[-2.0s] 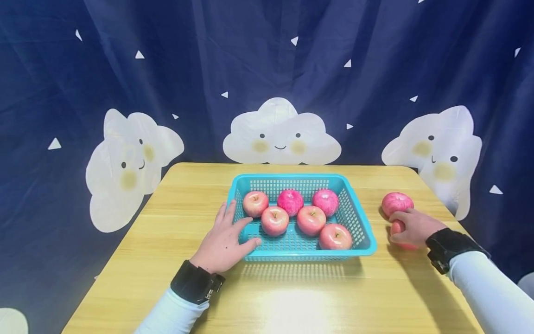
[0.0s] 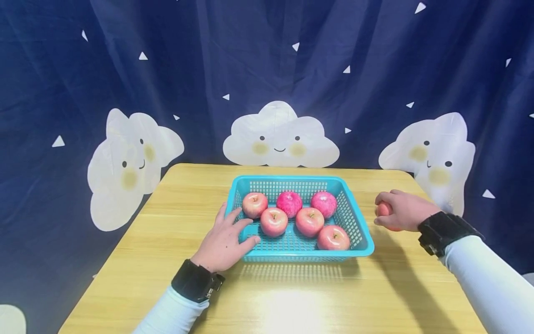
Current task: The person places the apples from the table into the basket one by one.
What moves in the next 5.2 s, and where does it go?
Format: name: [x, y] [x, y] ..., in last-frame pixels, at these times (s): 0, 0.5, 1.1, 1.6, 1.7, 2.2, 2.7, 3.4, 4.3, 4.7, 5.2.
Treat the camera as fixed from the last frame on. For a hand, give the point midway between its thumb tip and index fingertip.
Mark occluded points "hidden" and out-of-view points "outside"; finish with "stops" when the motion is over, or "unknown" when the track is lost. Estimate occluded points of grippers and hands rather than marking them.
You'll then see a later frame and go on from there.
red-yellow apple: [390, 214] [366, 206] [321, 210] [302, 223] [301, 224] [296, 236] stops
right hand: [375, 215] [353, 209] [314, 216] [295, 226] [293, 230] [288, 239] [287, 240] [291, 239] [311, 219] [335, 205] [368, 195]

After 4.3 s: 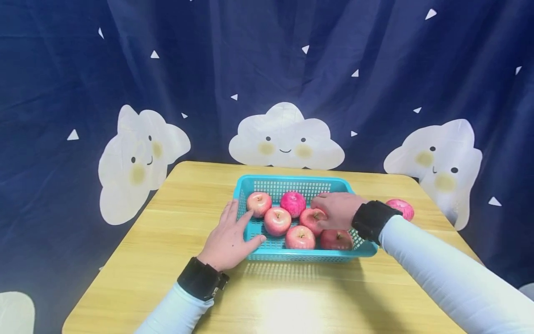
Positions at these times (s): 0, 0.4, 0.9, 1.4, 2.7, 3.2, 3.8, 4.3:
deep pink apple: [400, 210] [400, 210] [400, 210] [400, 210] [399, 215] [398, 218] [396, 214] [390, 207]
right hand: [314, 220] [339, 207] [372, 198] [390, 202] [391, 213] [390, 215] [387, 209] [380, 203]

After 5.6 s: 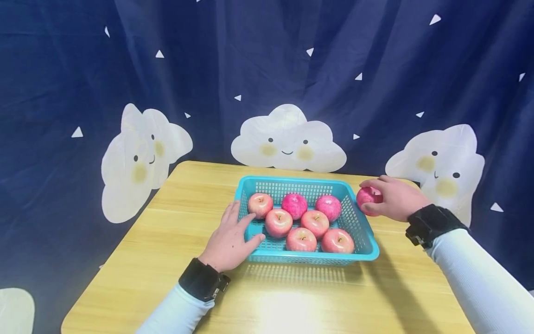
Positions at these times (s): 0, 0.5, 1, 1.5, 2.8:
deep pink apple: [370, 200] [347, 203] [322, 210] [293, 215] [261, 233]
right hand: [362, 200] [339, 205] [315, 209] [288, 217] [254, 237]

